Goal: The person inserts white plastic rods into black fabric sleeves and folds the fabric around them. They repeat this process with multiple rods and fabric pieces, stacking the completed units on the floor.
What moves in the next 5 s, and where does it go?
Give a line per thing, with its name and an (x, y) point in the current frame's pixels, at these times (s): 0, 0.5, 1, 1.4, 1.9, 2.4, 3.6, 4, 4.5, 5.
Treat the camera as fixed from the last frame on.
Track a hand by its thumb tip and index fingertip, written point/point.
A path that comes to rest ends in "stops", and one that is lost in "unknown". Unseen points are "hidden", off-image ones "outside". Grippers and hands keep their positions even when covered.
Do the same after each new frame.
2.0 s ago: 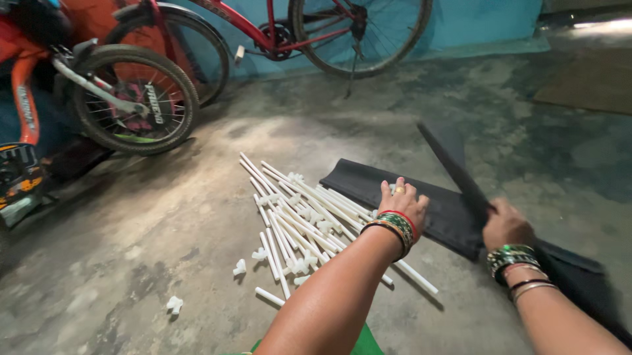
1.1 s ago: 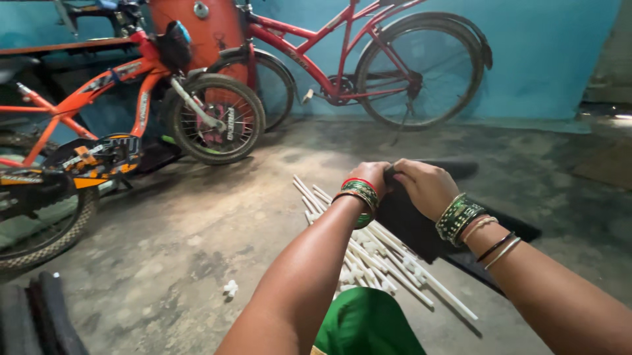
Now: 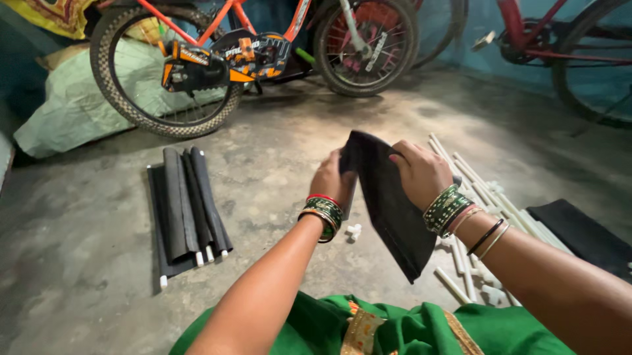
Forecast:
black fabric sleeve: (383, 197) (314, 185) (295, 195) (327, 189) (369, 206) (355, 195) (363, 198) stops
long white plastic rod: hidden hidden hidden hidden hidden hidden (559, 246) (557, 215) (411, 181) (320, 185)
left hand: (350, 173)/(341, 152) (251, 174)/(253, 167) (237, 196)/(238, 192) (274, 190)/(277, 186) (315, 194)/(316, 188) (317, 221)/(317, 204) (503, 233)/(506, 219) (475, 218)/(475, 198) (366, 158)/(362, 160) (311, 177)/(309, 180)
right hand: (392, 154)/(394, 151) (377, 170)/(378, 168) (361, 234)/(351, 216) (414, 234)/(410, 217) (412, 217)/(422, 195) (405, 223)/(409, 197) (570, 270)/(567, 261) (561, 222)/(563, 215) (423, 192)/(419, 176) (381, 209)/(391, 209)

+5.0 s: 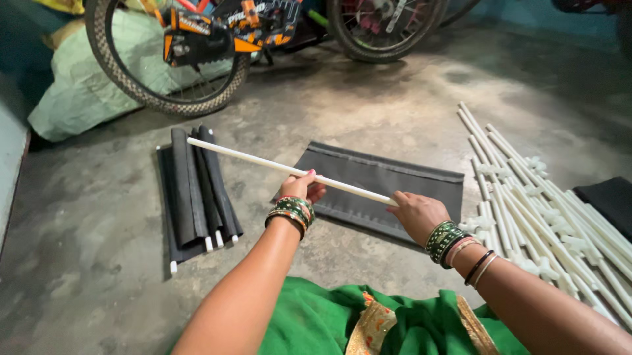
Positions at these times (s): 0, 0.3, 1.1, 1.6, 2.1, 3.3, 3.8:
black fabric sleeve: (373, 192) (373, 192) (404, 160) (407, 136) (492, 147) (461, 162) (462, 162)
long white plastic rod: (321, 180) (263, 176) (246, 190) (256, 185) (269, 185) (288, 183) (285, 183)
left hand: (312, 172)/(310, 174) (275, 173)/(273, 175) (251, 183)/(254, 185) (261, 179)/(263, 182) (271, 179)/(275, 183) (287, 176)/(289, 179) (285, 175)/(287, 180)
right hand: (390, 209)/(402, 207) (409, 224)/(413, 218) (487, 193)/(481, 191) (461, 172)/(460, 167) (456, 193)/(456, 188) (429, 199)/(430, 197) (433, 197)/(433, 197)

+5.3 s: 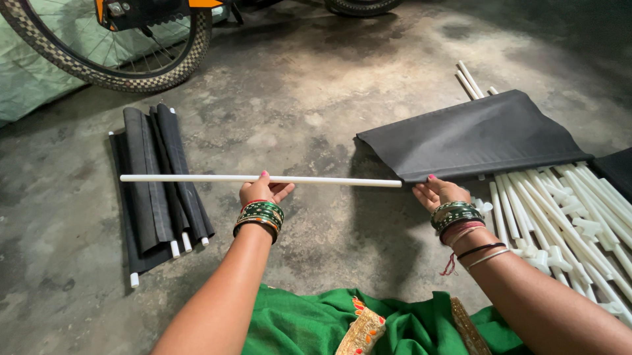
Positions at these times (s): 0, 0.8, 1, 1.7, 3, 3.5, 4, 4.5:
black fabric sleeve: (472, 140) (468, 141) (467, 140) (469, 139) (452, 133) stops
long white plastic rod: (262, 179) (256, 176) (258, 177) (267, 170) (241, 185) (239, 184) (243, 184) (247, 188)
right hand: (431, 179)/(430, 179) (425, 181)/(435, 182) (421, 182)/(432, 182) (419, 184)/(420, 183) (387, 186)/(386, 185) (389, 188)/(388, 185) (387, 189)/(385, 189) (384, 193)/(381, 188)

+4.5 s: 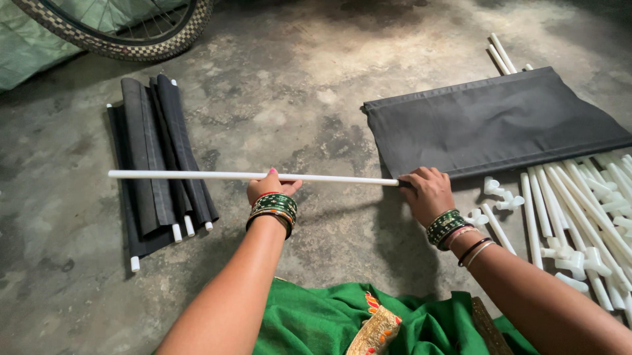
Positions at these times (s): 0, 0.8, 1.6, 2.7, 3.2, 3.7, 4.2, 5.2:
black fabric sleeve: (487, 126) (476, 142) (477, 149) (472, 156) (453, 151) (420, 141) (392, 149) (393, 189)
long white plastic rod: (257, 177) (291, 177) (340, 160) (472, 185) (474, 176) (436, 147) (419, 141) (394, 135)
left hand: (272, 169)/(274, 173) (309, 172)/(311, 175) (266, 144)/(263, 147) (326, 163)/(331, 161) (324, 159)/(337, 159) (291, 125)/(288, 120) (295, 114)/(302, 110) (246, 159)/(256, 173)
right hand: (405, 187)/(403, 180) (395, 186)/(393, 188) (409, 172)/(405, 161) (393, 180)/(385, 168) (390, 177)/(388, 154) (439, 152)/(442, 139) (431, 150)/(433, 134) (542, 124)/(501, 139)

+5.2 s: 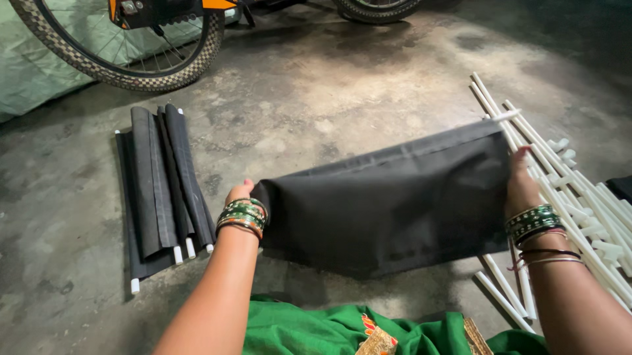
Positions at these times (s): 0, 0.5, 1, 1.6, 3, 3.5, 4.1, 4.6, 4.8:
black fabric sleeve: (385, 207) (359, 220) (359, 211) (379, 216) stops
long white plastic rod: (385, 156) (345, 169) (372, 167) stops
long white plastic rod: hidden hidden hidden hidden (609, 244) (611, 193) (413, 179) (275, 211) (268, 218)
left hand: (245, 177)/(254, 191) (255, 177)/(255, 190) (351, 215)/(340, 185) (505, 232)/(498, 203) (557, 231)/(550, 207) (549, 227)/(542, 201) (412, 186)/(425, 173) (268, 218)/(279, 210) (269, 223)/(274, 220)
right hand: (518, 147)/(484, 161) (464, 193)/(466, 188) (463, 201)/(475, 189) (590, 224)/(595, 214) outside outside (537, 177)/(535, 188) (414, 225)/(414, 195) (369, 261)/(360, 231)

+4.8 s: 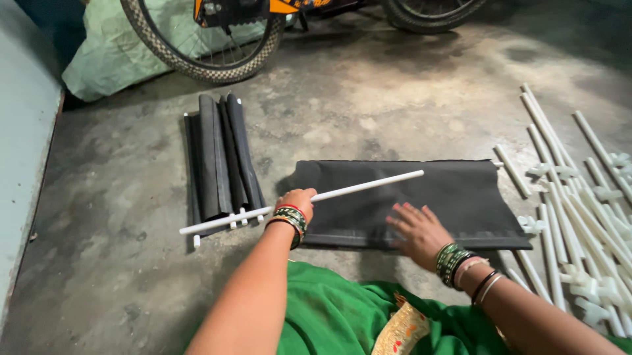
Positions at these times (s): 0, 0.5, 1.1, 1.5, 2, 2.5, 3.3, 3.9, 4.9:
black fabric sleeve: (405, 204) (408, 179) (414, 163) (409, 149) (417, 140) (415, 139) stops
long white plastic rod: (306, 200) (312, 189) (279, 195) (258, 192) (253, 192) stops
left hand: (309, 202)/(313, 201) (311, 191)/(313, 187) (309, 189)/(304, 189) (297, 190)/(295, 185) (288, 189)/(288, 188) (285, 192)/(286, 191) (285, 192)/(285, 191) (286, 189)/(287, 190) (292, 190)/(290, 192)
right hand: (396, 244)/(390, 217) (387, 218)/(380, 196) (369, 227)/(362, 211) (385, 192)/(385, 192) (401, 182)/(401, 179) (403, 181)/(403, 180) (400, 180)/(399, 177) (404, 180)/(402, 176) (396, 182)/(394, 171)

